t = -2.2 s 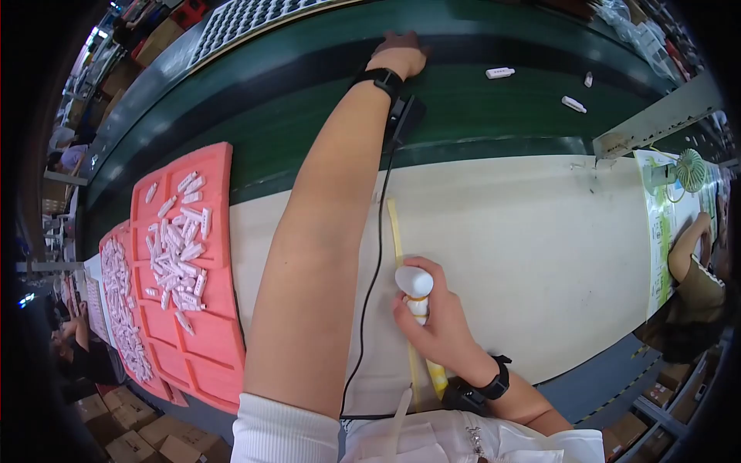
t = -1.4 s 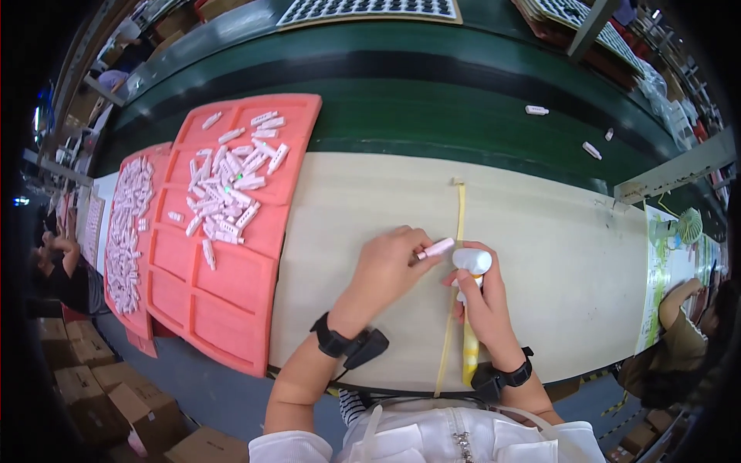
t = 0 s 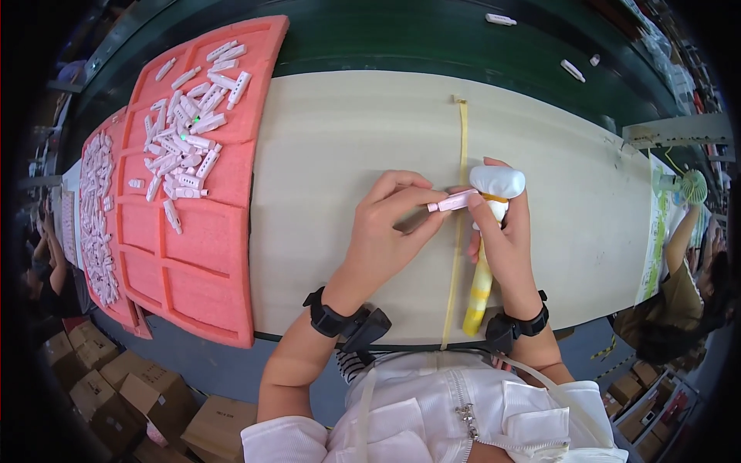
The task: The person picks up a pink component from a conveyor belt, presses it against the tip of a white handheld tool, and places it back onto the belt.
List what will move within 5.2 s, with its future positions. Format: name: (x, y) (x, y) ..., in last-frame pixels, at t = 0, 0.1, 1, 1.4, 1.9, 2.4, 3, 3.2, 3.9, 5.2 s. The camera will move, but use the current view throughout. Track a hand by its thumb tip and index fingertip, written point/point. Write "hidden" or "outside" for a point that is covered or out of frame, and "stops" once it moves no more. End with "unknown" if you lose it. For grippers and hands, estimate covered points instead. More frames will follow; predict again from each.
white-headed mallet with yellow handle: (485, 237) (490, 236) (496, 241) (494, 240) (493, 243) (494, 244) (495, 243) (494, 245) (524, 258) (496, 243)
pink plastic component: (454, 201) (459, 204) (470, 215) (468, 215) (469, 214) (464, 215) (462, 216) (460, 215) (432, 203) (438, 195)
left hand: (438, 211)/(439, 194) (446, 216)/(447, 200) (452, 231)/(460, 206) (447, 227)/(456, 204) (448, 224)/(457, 203) (441, 217)/(457, 202) (439, 218)/(454, 202) (437, 226)/(452, 204) (402, 198)/(422, 192) (417, 205)/(432, 185)
right hand: (477, 194)/(487, 162) (480, 197)/(490, 164) (466, 224)/(496, 171) (469, 214)/(495, 168) (469, 214)/(492, 170) (475, 213)/(489, 172) (476, 214)/(488, 173) (475, 215)/(488, 173) (535, 208)/(484, 196) (500, 189)/(478, 218)

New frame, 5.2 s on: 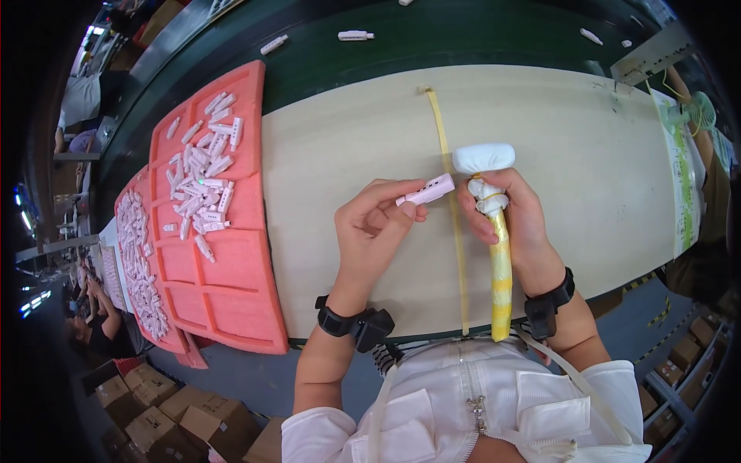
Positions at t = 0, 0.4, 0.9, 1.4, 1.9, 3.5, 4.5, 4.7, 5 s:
white-headed mallet with yellow handle: (496, 226) (501, 242) (506, 234) (502, 234) (498, 227) (501, 225) (478, 240) (480, 234) (482, 231)
pink plastic component: (273, 45) (273, 45) (273, 45) hidden hidden (435, 182) (442, 204) (450, 197) (451, 198)
right hand: (488, 172)/(473, 204) (490, 188)/(477, 204) (500, 174)/(486, 201) (490, 186)/(474, 194) (482, 198)/(463, 174) (465, 197)/(473, 163) (458, 215)/(455, 179) (457, 213)/(456, 176) (461, 198)/(466, 164)

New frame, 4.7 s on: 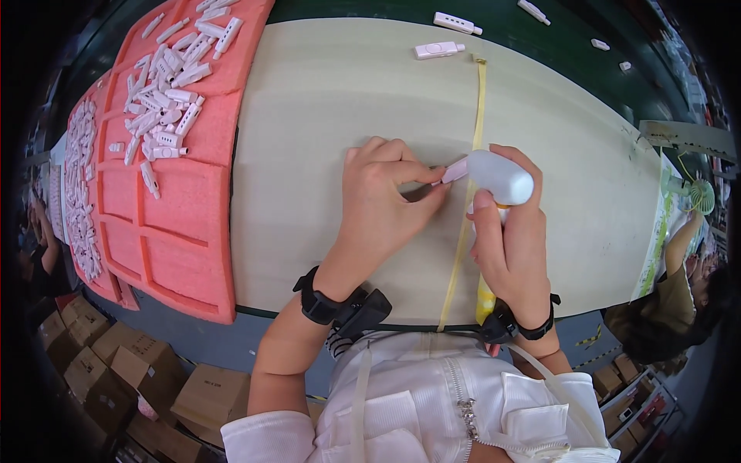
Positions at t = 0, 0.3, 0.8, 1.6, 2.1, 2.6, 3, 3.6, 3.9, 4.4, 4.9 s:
white-headed mallet with yellow handle: (491, 226) (491, 222) (502, 221) (498, 216) (497, 215) (479, 225) (489, 227) (503, 217) (503, 219) (496, 213) (481, 215)
pink plastic component: (455, 171) (456, 174) (467, 179) (160, 66) hidden hidden hidden hidden hidden hidden hidden
pink plastic component: (439, 50) (439, 50) (439, 50) (439, 50) (442, 49) (439, 174) (455, 172) (464, 182) (476, 180) hidden hidden
left hand: (437, 188)/(437, 180) (435, 189)/(439, 176) (451, 192)/(455, 175) (170, 92)/(179, 75) (438, 60)/(443, 33) (434, 179)/(437, 158) (436, 186)/(439, 173) (451, 195)/(457, 180) (448, 194)/(456, 171) (221, 15)/(223, 6) outside
right hand: (473, 194)/(480, 153) (481, 179)/(492, 144) (482, 175)/(495, 138) (474, 180)/(496, 139) (476, 182)/(498, 138) (465, 196)/(471, 154) (475, 196)/(488, 154) (482, 180)/(506, 138) (472, 180)/(512, 134) (467, 186)/(494, 139) (459, 185)/(485, 140)

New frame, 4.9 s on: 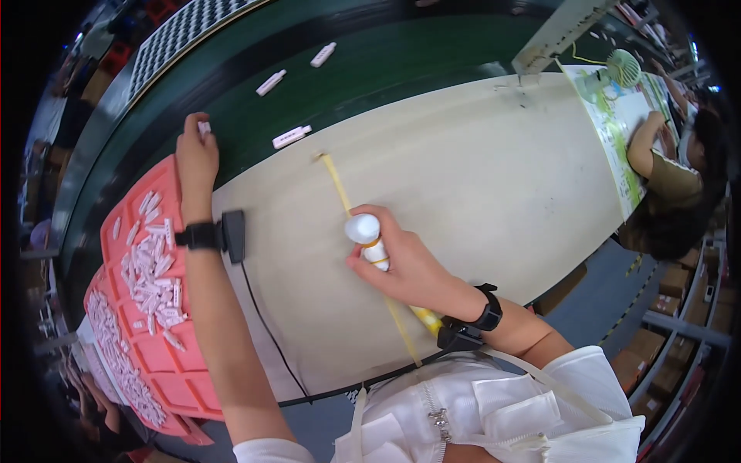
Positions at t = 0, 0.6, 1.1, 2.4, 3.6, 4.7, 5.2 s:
white-headed mallet with yellow handle: (383, 269) (385, 272) (380, 278) (392, 262) (380, 273) (372, 281) (392, 261)
pink plastic component: (204, 130) (343, 249) (345, 253) hidden hidden hidden hidden
pink plastic component: hidden hidden hidden (202, 126) (276, 148) (340, 251) (352, 249)
left hand: (206, 134)/(203, 118) (343, 257)/(332, 240) (347, 260)/(341, 248) (178, 158)/(170, 147) (283, 154)/(282, 135) (343, 260)/(336, 251) (347, 263)/(345, 252)
right hand: (353, 258)/(355, 212) (362, 260)/(351, 224) (356, 256)/(350, 219) (356, 255)/(359, 207) (354, 269)/(347, 222) (350, 262)/(341, 226) (355, 243)/(363, 197)

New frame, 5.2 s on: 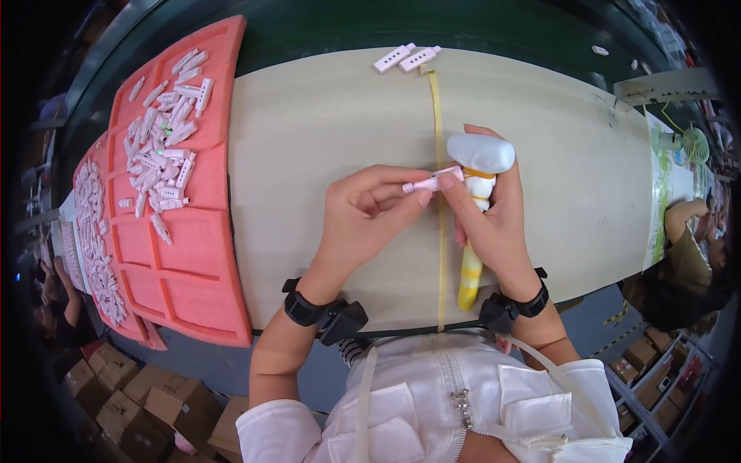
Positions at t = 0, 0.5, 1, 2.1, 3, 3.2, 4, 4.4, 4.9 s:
white-headed mallet with yellow handle: (476, 211) (472, 212) (470, 208) (457, 221) (475, 211) (478, 210) (471, 210) (458, 211) (462, 209)
pink plastic component: hidden hidden outside (415, 172) (431, 171) (438, 173) hidden hidden hidden
pink plastic component: hidden hidden hidden hidden hidden hidden hidden outside (365, 5)
left hand: (423, 193)/(426, 181) (411, 191)/(416, 172) (231, 31)/(236, 23) (409, 184)/(412, 164) (420, 189)/(418, 179) (427, 186)/(430, 179) (153, 160)/(165, 140) outside (360, 17)/(358, 2)
right hand: (448, 175)/(466, 133) (440, 181)/(462, 134) (442, 187)/(459, 141) (439, 197)/(438, 152) (452, 172)/(468, 132) (451, 175)/(467, 132) (441, 181)/(462, 135) (431, 188)/(450, 140) (439, 185)/(452, 143)

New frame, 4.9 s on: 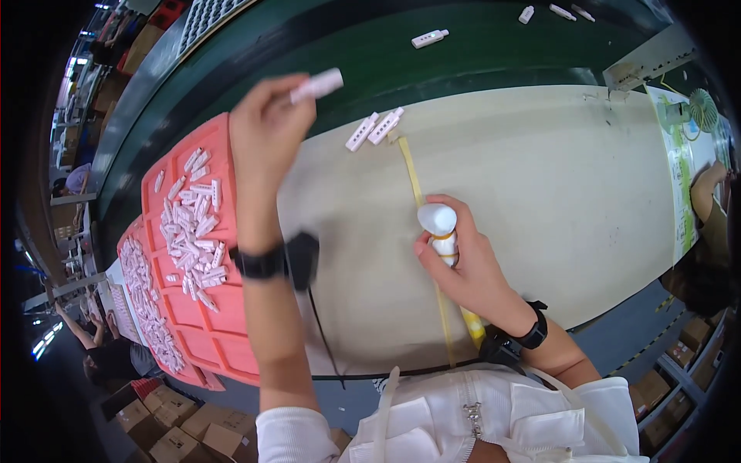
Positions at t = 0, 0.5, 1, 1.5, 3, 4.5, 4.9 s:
pink plastic component: (316, 86) (407, 233) (410, 238) (424, 247) hidden hidden hidden
pink plastic component: (430, 38) (430, 38) (430, 38) hidden (352, 218) (415, 247) (175, 285)
left hand: (315, 100)/(310, 83) (399, 248)/(392, 240) (405, 250)/(401, 241) (407, 258)/(407, 248) (364, 214)/(354, 198) (407, 259)/(407, 245) (197, 252)/(204, 233)
right hand: (424, 247)/(431, 201) (424, 256)/(420, 217) (425, 247)/(422, 208) (425, 247)/(442, 192) (431, 250)/(433, 200) stops

